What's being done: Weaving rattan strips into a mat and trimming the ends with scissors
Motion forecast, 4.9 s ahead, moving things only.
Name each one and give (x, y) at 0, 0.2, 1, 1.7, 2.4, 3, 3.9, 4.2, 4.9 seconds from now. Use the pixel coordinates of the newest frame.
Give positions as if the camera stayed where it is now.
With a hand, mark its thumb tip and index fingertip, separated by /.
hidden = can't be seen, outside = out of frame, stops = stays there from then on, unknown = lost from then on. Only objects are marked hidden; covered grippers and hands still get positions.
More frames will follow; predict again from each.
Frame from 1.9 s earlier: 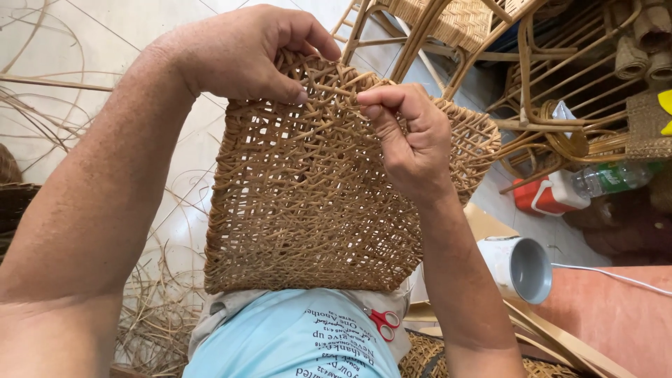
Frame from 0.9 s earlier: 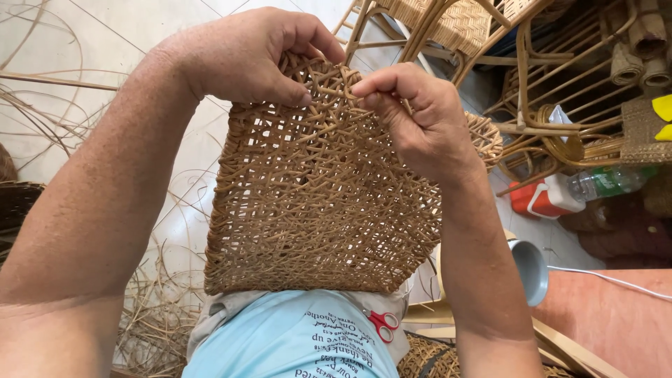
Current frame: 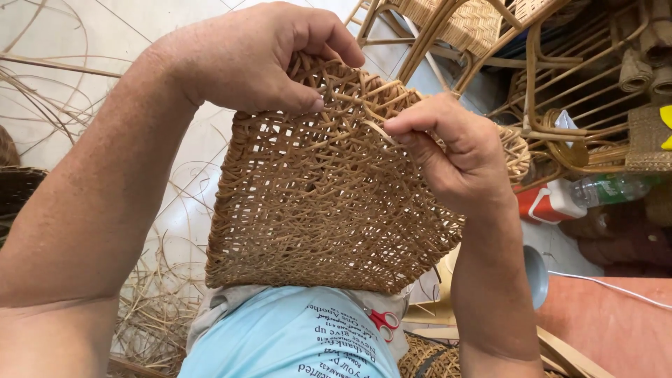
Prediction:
short rattan strip: (378, 128) (378, 128) (355, 126) (376, 124) (376, 111) (372, 106) (395, 72) (364, 89) (363, 95)
left hand: (305, 109)/(351, 62) (306, 114)/(352, 67) (303, 102)/(345, 66) (304, 107)/(344, 63) (303, 104)/(344, 65) (303, 99)/(338, 60) stops
right hand: (398, 139)/(393, 131) (400, 135)/(394, 128) (366, 121)/(352, 100) (375, 113)/(372, 110) (390, 99)/(373, 95) (371, 99)/(364, 98) (396, 99)/(404, 67) (369, 102)/(376, 99) (379, 98)/(380, 108)

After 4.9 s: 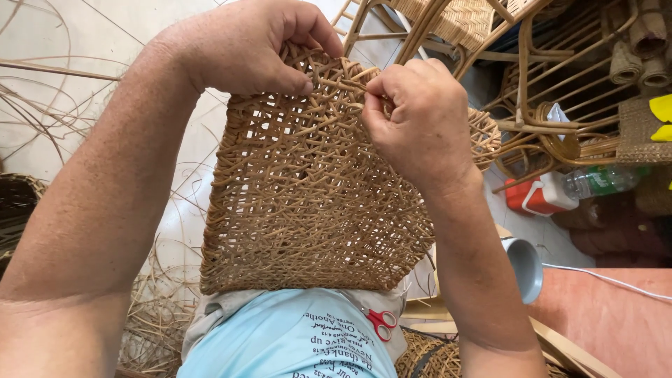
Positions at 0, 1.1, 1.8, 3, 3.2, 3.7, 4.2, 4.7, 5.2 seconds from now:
short rattan strip: (359, 88) (353, 84) (352, 92) (346, 95) (345, 95) (342, 89) (340, 88) (336, 102) (338, 89)
left hand: (296, 93)/(330, 55) (296, 95)/(327, 55) (292, 93)/(327, 59) (290, 93)/(327, 60) (291, 93)/(328, 61) (291, 91)/(325, 61) (288, 93)/(325, 60) (293, 97)/(320, 62) (284, 98)/(319, 66)
right hand: (375, 92)/(377, 101) (356, 93)/(354, 99) (366, 89)/(370, 98) (360, 90)/(365, 97) (357, 94)/(361, 99) (353, 77)/(353, 87) (354, 85)/(358, 95) (336, 92)/(338, 89) (351, 92)/(354, 104)

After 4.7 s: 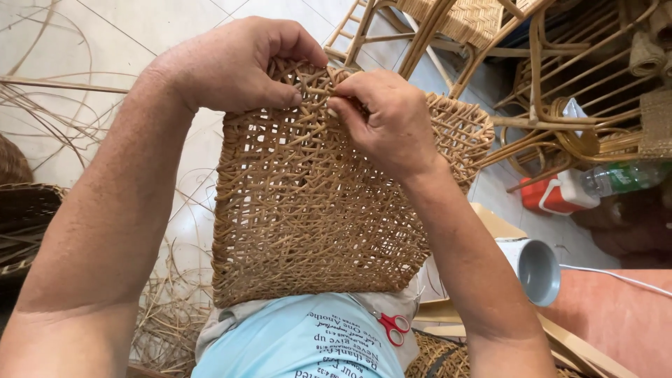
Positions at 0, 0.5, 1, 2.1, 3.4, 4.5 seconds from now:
short rattan strip: (332, 107) (333, 94) (333, 99) (339, 103) (328, 97) (336, 103)
right hand: (331, 97)/(332, 94) (346, 96)/(350, 108) (346, 101)/(351, 112) (350, 108)/(358, 119) (336, 96)/(337, 90) (345, 100)/(333, 92)

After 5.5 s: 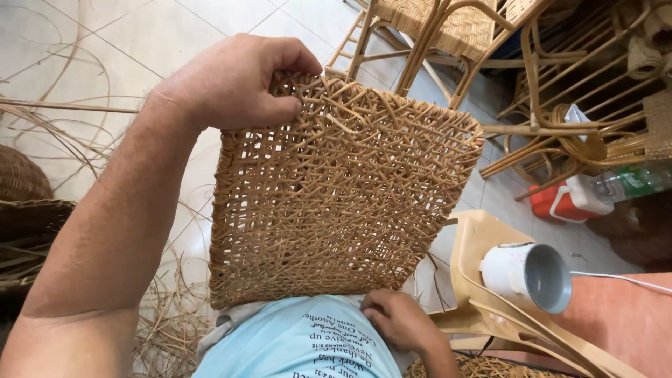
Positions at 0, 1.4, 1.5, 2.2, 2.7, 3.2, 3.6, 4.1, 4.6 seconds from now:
red-handled scissors: hidden (442, 68) (424, 57) (353, 19) (364, 18) (365, 23) (364, 2) (372, 7) (362, 5)
left hand: (282, 111)/(307, 79) (304, 115)/(320, 60) (306, 114)/(320, 67) (317, 82)/(307, 92) (311, 91)/(309, 91) (312, 84)/(301, 85) (308, 82)/(297, 85) (314, 81)/(298, 85) (314, 81)/(297, 87)
right hand: (368, 315)/(365, 315) (411, 83)/(396, 68) (396, 74)/(384, 57) (317, 75)/(314, 56) (320, 75)/(311, 61) (321, 67)/(318, 65) (324, 75)/(318, 71) (323, 71)/(334, 83) (327, 75)/(339, 87)

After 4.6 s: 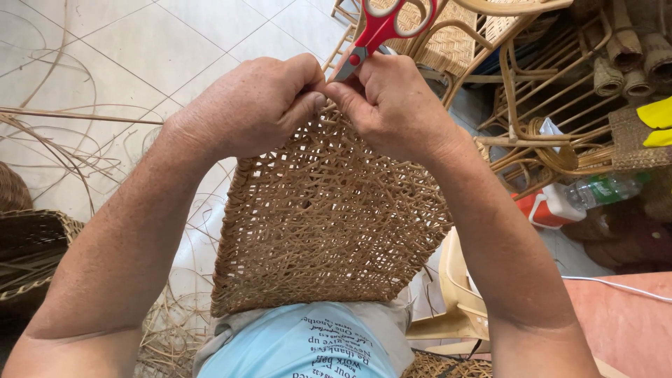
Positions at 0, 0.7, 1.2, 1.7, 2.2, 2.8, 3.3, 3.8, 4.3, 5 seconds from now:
red-handled scissors: (376, 34) (392, 38) (376, 37) (373, 26) (382, 33) (403, 62) (408, 132) (397, 166) (402, 163) (406, 137)
left hand: (322, 98)/(304, 102) (324, 105)/(310, 105) (325, 104)/(308, 107) (325, 101)/(317, 111) (319, 103)/(310, 112) (332, 103)/(318, 105) (335, 106)/(322, 108) (335, 112)/(329, 108) (339, 117)/(331, 112) (344, 107)/(337, 89)
right hand: (335, 93)/(346, 104) (342, 96)/(347, 103) (348, 105)/(347, 109) (345, 105)/(338, 105) (375, 114)/(353, 83) (454, 64)/(446, 50) (444, 128)/(438, 148) (421, 197)/(422, 193) (418, 193)/(438, 193) (425, 174)/(440, 182)

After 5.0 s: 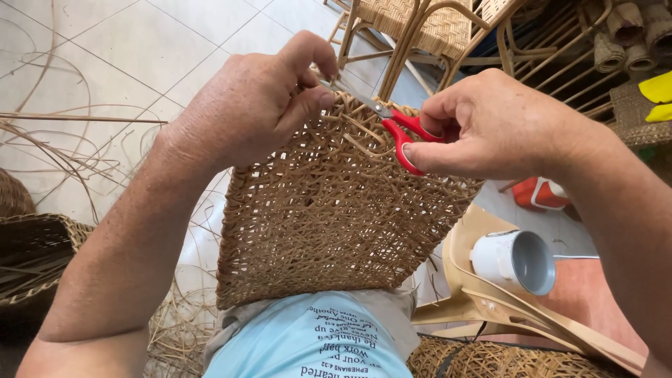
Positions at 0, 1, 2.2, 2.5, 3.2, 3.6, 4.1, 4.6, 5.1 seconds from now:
woven rattan mat: (330, 203) (324, 203) stops
red-handled scissors: (396, 122) (385, 56) (372, 59) (370, 60) (383, 52) (393, 49) (387, 49) (344, 54) (361, 56)
short rattan strip: (362, 147) (362, 147) (332, 120) (331, 119) (345, 135) stops
left hand: (329, 94)/(322, 76) (312, 73)/(300, 78) (296, 67)/(286, 73) (295, 68)/(285, 72) (305, 73)/(294, 75) (309, 77)/(302, 73) (301, 74)/(302, 64) (284, 71)/(303, 57) (283, 82)/(301, 77)
right hand: (417, 159)/(433, 167) (391, 89)/(419, 58) (341, 112)/(346, 119) (341, 107)/(343, 116) (335, 93)/(336, 90) (339, 81)/(336, 73) (349, 81)/(340, 78) (329, 90)/(324, 90) (331, 84)/(330, 69)

